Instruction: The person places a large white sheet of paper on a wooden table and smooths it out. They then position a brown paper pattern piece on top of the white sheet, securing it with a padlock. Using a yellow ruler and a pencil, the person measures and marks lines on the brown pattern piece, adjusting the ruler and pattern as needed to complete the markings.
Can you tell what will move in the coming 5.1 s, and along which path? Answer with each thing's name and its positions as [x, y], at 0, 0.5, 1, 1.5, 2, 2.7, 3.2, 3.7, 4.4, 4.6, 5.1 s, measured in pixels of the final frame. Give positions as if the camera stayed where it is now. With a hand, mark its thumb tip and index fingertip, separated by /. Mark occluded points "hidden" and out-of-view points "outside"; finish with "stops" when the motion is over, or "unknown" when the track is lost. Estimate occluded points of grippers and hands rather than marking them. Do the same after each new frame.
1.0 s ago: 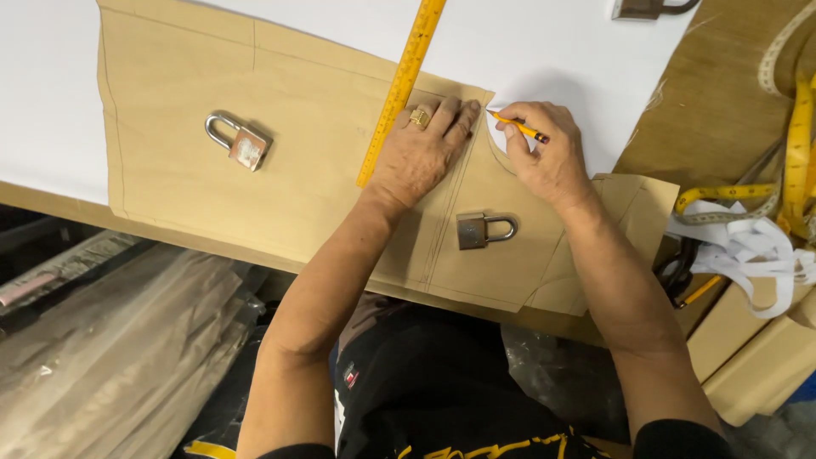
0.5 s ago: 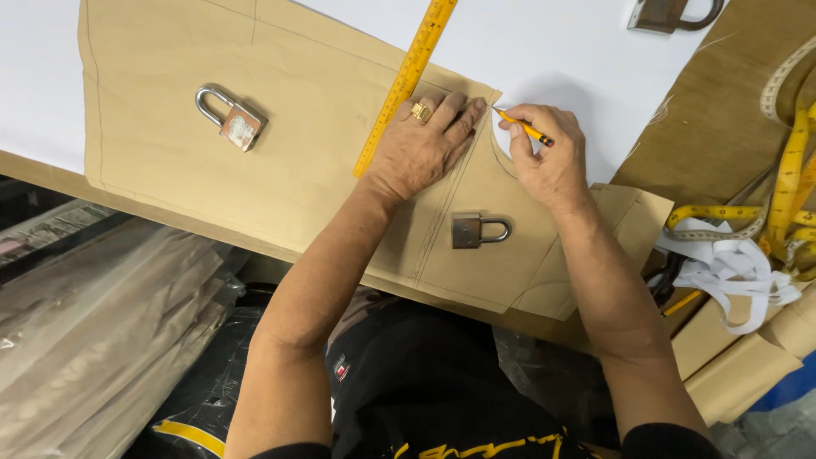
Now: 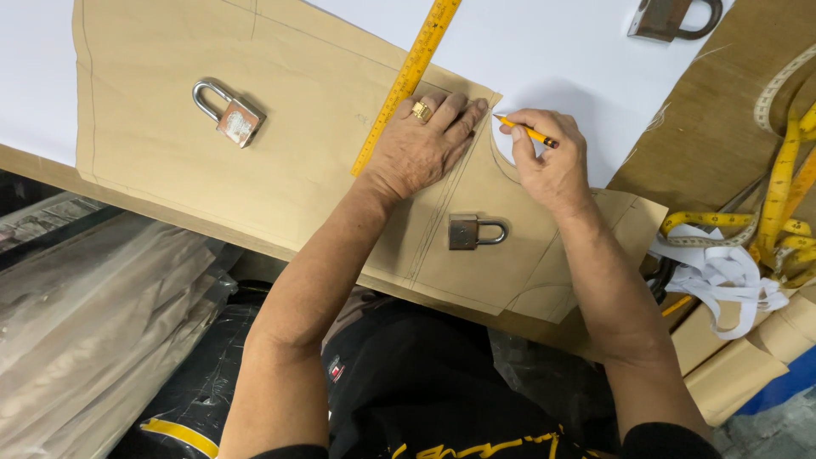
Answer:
yellow pencil: [525, 130] [524, 130] [525, 133] [524, 138] [529, 143] [532, 144] [529, 145] [535, 152] stops
right hand: [515, 127]/[509, 121] [511, 128]/[507, 122] [519, 132]/[507, 126] [518, 135]/[505, 132] [522, 141]/[510, 141] [522, 142]/[513, 142] [521, 144]/[511, 143] [526, 152]/[517, 149] stops

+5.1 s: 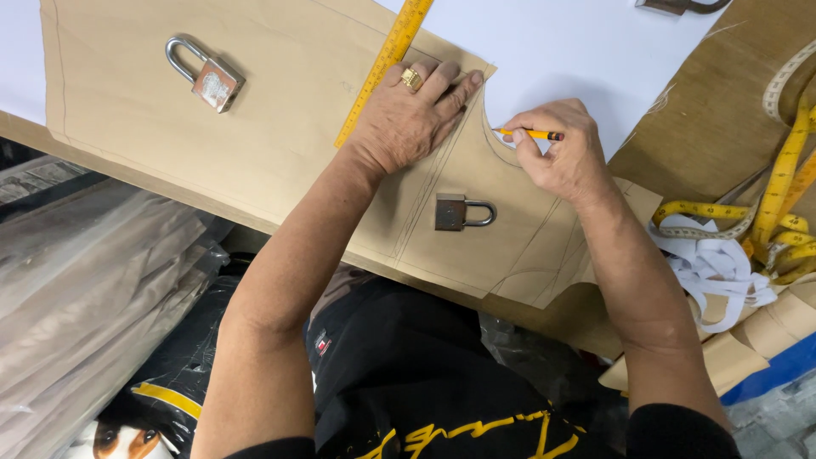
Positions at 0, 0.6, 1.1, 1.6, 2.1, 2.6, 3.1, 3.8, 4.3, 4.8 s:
yellow pencil: [528, 133] [533, 138] [530, 138] [533, 139] [538, 139] [557, 137] [517, 197] [498, 156] [504, 112] [501, 104]
yellow ruler: [384, 68] [384, 68] [384, 68] [384, 68] [384, 68] [384, 68] [444, 28] [463, 104] [481, 98] [488, 102]
left hand: [467, 108]/[479, 72] [474, 112]/[477, 70] [485, 126]/[472, 71] [484, 126]/[473, 69] [484, 125]/[473, 69] [484, 125]/[472, 70] [433, 96]/[447, 63] [420, 130]/[457, 91] [429, 136]/[474, 86] [433, 140]/[471, 89]
right hand: [520, 132]/[508, 130] [524, 137]/[513, 134] [523, 137]/[512, 135] [524, 138]/[513, 137] [531, 137]/[518, 142] [545, 135]/[530, 141] [507, 179]/[503, 155] [490, 152]/[499, 128] [495, 108]/[504, 92] [492, 103]/[510, 79]

